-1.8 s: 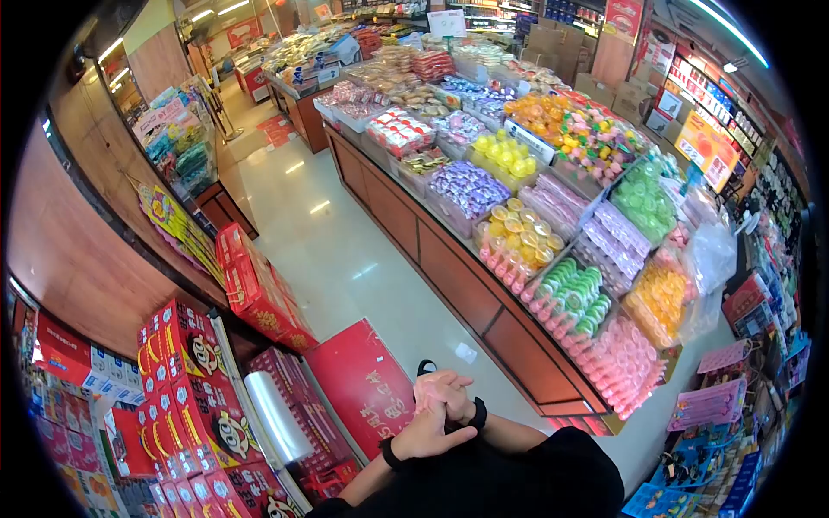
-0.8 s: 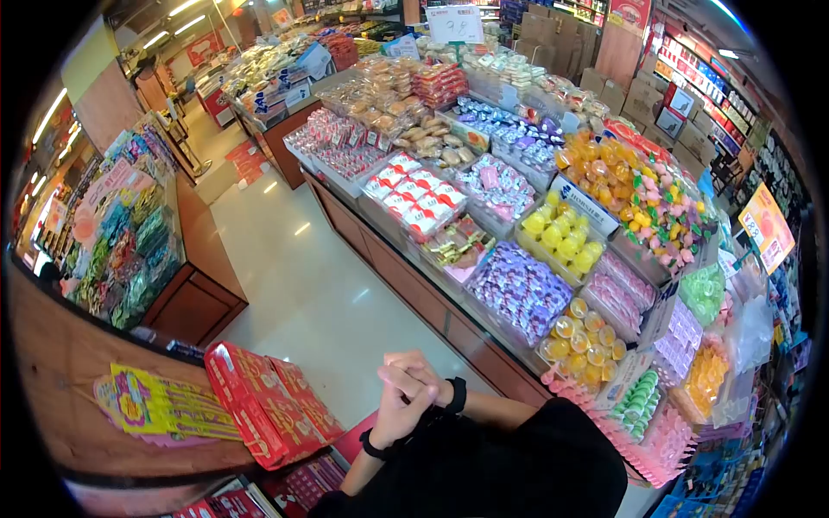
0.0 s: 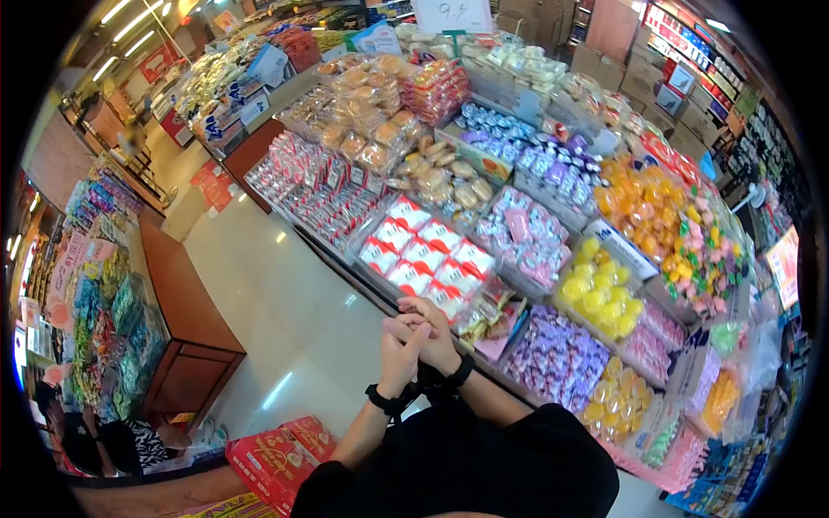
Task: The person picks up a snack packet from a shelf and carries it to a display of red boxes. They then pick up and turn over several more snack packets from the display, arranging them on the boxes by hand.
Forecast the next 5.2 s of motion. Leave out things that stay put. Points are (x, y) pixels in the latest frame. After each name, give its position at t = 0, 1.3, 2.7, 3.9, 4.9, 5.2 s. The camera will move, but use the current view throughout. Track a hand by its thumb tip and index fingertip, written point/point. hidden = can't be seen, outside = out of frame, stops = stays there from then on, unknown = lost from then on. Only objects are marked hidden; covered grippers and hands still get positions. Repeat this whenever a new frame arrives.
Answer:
red and white snack packet: (473, 259) (420, 217) (576, 472) outside hidden hidden
left hand: (425, 323)/(425, 318) (405, 216)/(399, 216) (591, 484)/(578, 486) outside unknown
right hand: (392, 324)/(402, 299) (412, 216)/(412, 220) (605, 497)/(598, 494) outside unknown

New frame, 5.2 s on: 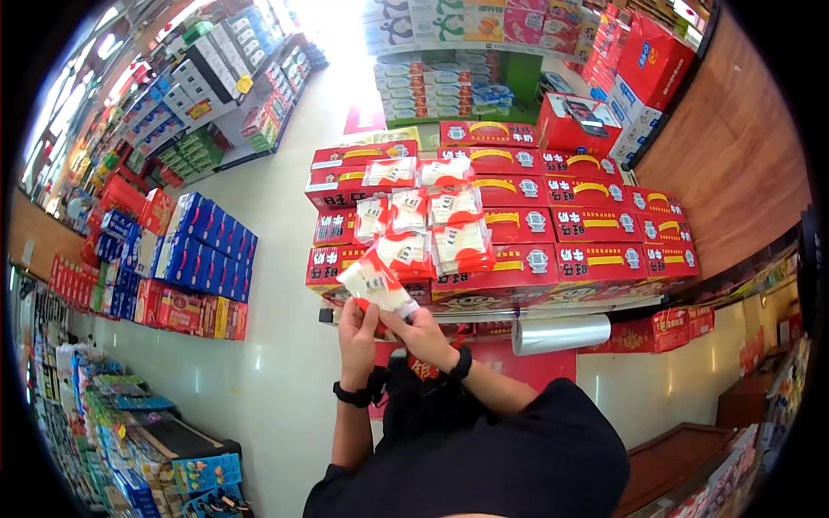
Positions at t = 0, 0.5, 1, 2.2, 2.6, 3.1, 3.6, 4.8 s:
red and white snack packet: (377, 285) (362, 216) (368, 214) hidden hidden hidden hidden hidden
left hand: (373, 301)/(376, 297) (347, 224)/(354, 220) (358, 224)/(356, 209) (618, 439)/(632, 428) (649, 458)/(658, 465) (705, 451)/(707, 461) (707, 483)/(708, 488) (681, 517)/(681, 514)
right hand: (388, 309)/(377, 307) (365, 268)/(366, 275) (373, 283)/(373, 289) (617, 465)/(612, 465) (634, 500)/(630, 499) (689, 498)/(685, 497) (693, 516)/(690, 515) outside

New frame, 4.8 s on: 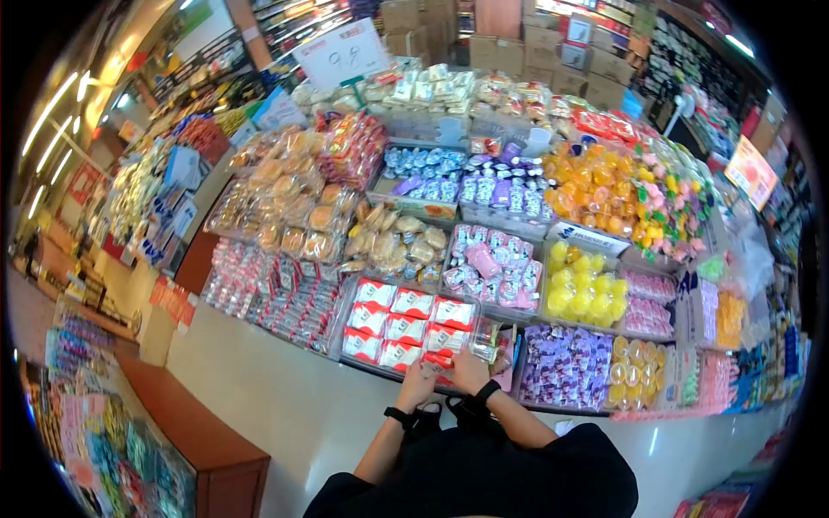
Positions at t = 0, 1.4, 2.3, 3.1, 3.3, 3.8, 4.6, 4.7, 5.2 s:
red and white snack packet: (440, 364) outside outside hidden hidden hidden hidden hidden hidden
left hand: (438, 370)/(425, 358) outside outside unknown
right hand: (454, 365)/(456, 359) outside outside unknown

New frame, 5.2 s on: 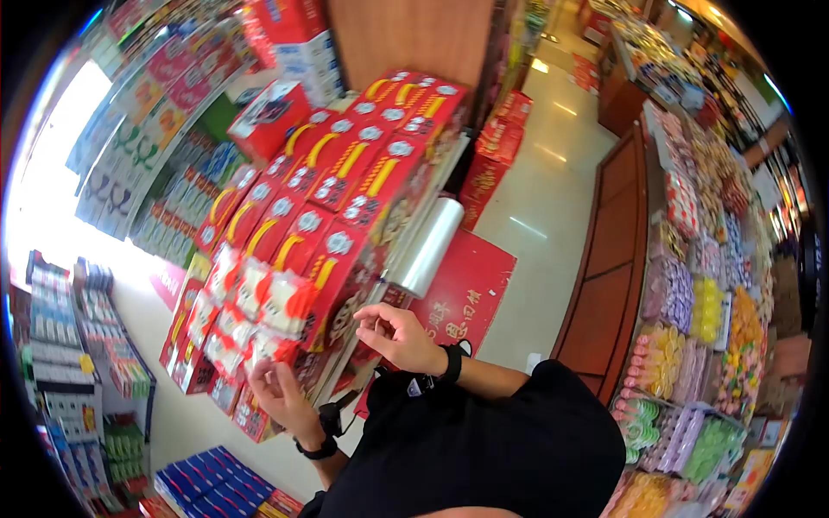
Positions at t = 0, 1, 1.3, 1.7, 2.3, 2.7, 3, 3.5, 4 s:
left hand: (278, 363)/(266, 356) (620, 226)/(620, 219) (646, 190)/(645, 186) (666, 199)/(665, 198) (693, 205)/(697, 205) (687, 196)/(690, 189) (680, 194)/(681, 189) (687, 195)/(686, 195) (691, 204)/(688, 208)
right hand: (362, 331)/(358, 317) (634, 229)/(631, 227) (657, 198)/(655, 195) (675, 190)/(673, 190) (705, 191)/(704, 193) (700, 189)/(700, 194) (687, 192)/(687, 201) (687, 205)/(688, 209) (697, 210)/(699, 220)

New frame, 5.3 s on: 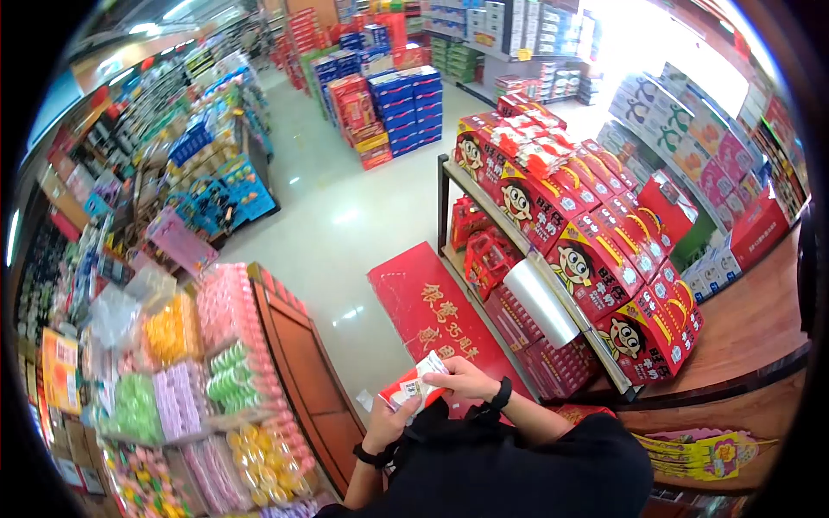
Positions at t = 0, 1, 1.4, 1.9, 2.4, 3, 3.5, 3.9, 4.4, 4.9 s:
red and white snack packet: (414, 385) (441, 202) (489, 144) (515, 111) (522, 112) (525, 102) hidden hidden hidden hidden
left hand: (416, 394)/(419, 382) (435, 214)/(432, 208) (482, 147)/(480, 142) (505, 117)/(506, 115) (511, 116)/(511, 116) (522, 131)/(524, 129) (534, 291)/(546, 294) (526, 423)/(536, 428) outside outside
right hand: (426, 373)/(425, 384) (461, 198)/(464, 206) (499, 157)/(498, 161) (511, 122)/(516, 125) (522, 120)/(529, 126) (528, 171)/(539, 178) (502, 323)/(509, 332) (486, 442)/(491, 447) outside outside

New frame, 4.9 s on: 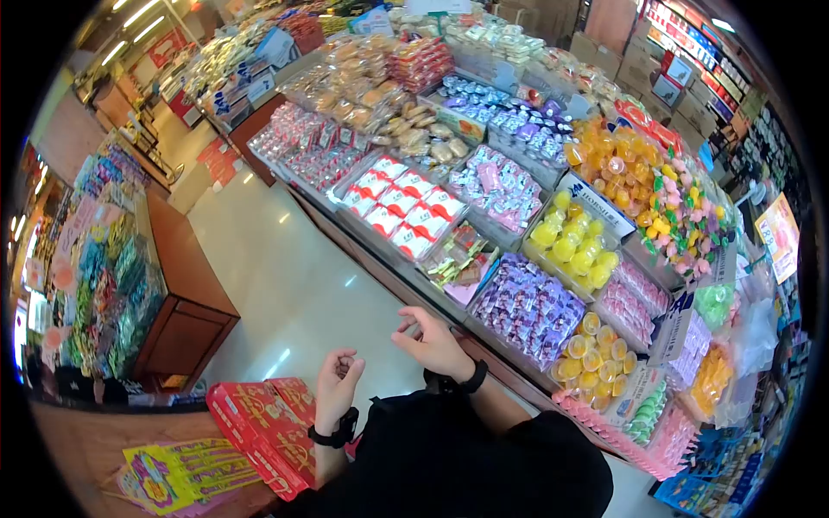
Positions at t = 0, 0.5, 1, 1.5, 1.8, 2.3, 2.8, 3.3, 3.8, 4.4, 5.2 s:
red and white snack packet: (427, 223) (427, 223) (424, 218) (429, 218) (456, 233) (529, 424) (547, 509) outside outside outside hidden
left hand: (362, 359)/(356, 350) (416, 251)/(406, 239) (421, 230)/(416, 222) (427, 221)/(424, 218) (448, 230)/(451, 223) (532, 416)/(535, 418) (554, 508)/(552, 507) outside outside outside unknown
right hand: (396, 336)/(399, 313) (438, 238)/(448, 229) (434, 226)/(446, 218) (432, 230)/(443, 221) (467, 243)/(483, 244) (530, 443)/(537, 440) outside outside outside outside unknown

